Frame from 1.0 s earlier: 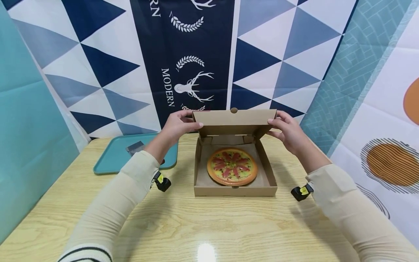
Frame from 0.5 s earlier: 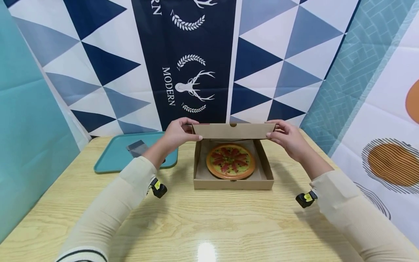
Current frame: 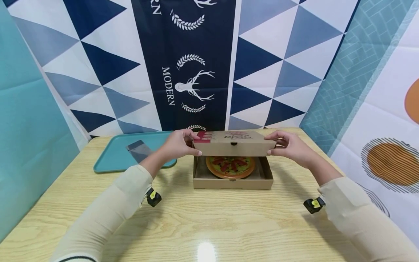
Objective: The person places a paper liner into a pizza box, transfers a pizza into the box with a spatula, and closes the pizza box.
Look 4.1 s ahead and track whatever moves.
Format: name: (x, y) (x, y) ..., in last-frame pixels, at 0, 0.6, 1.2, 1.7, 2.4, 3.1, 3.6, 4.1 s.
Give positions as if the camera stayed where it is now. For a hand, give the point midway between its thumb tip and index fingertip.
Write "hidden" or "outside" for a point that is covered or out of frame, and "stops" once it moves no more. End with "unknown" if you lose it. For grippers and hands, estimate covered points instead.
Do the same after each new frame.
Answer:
cardboard pizza box: (233, 146) (233, 154) stops
left hand: (208, 147) (208, 165) (208, 169) (218, 165) (223, 171) (222, 174) (224, 178) (224, 177)
right hand: (273, 146) (273, 165) (272, 172) (262, 164) (257, 169) (258, 172) (255, 176) (249, 170)

